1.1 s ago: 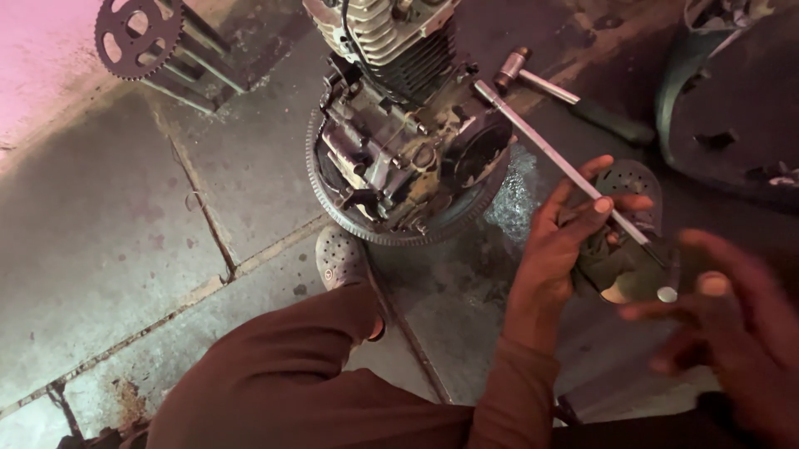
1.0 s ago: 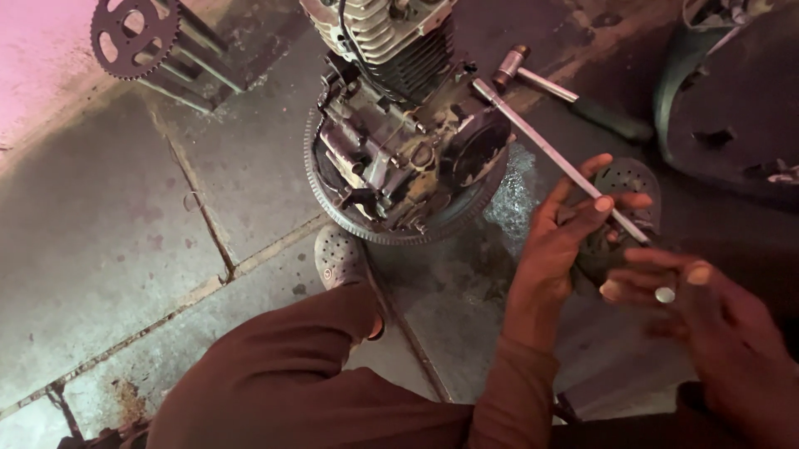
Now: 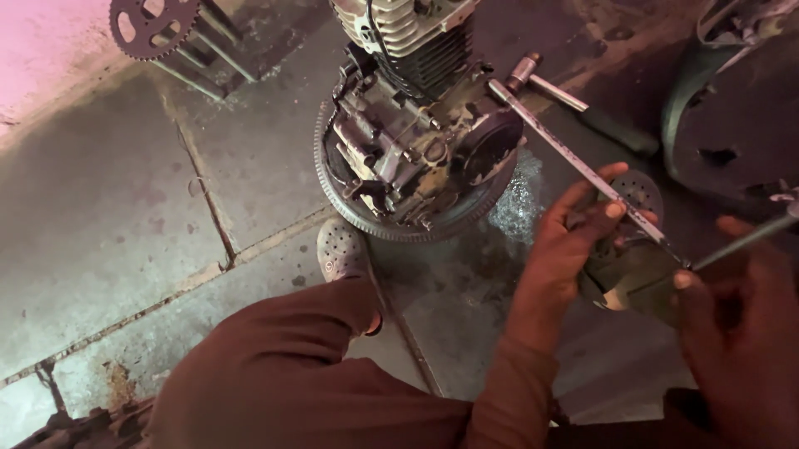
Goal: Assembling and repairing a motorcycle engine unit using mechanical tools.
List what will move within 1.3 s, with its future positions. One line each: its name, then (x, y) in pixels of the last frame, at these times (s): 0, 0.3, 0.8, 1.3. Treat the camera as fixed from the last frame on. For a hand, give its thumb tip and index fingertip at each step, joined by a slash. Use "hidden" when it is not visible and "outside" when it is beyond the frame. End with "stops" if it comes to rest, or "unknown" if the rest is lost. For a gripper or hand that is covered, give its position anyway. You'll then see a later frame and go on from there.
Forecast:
right hand: (677, 279)/(712, 235) (683, 267)/(668, 245) (741, 278)/(721, 265) (671, 286)/(674, 255)

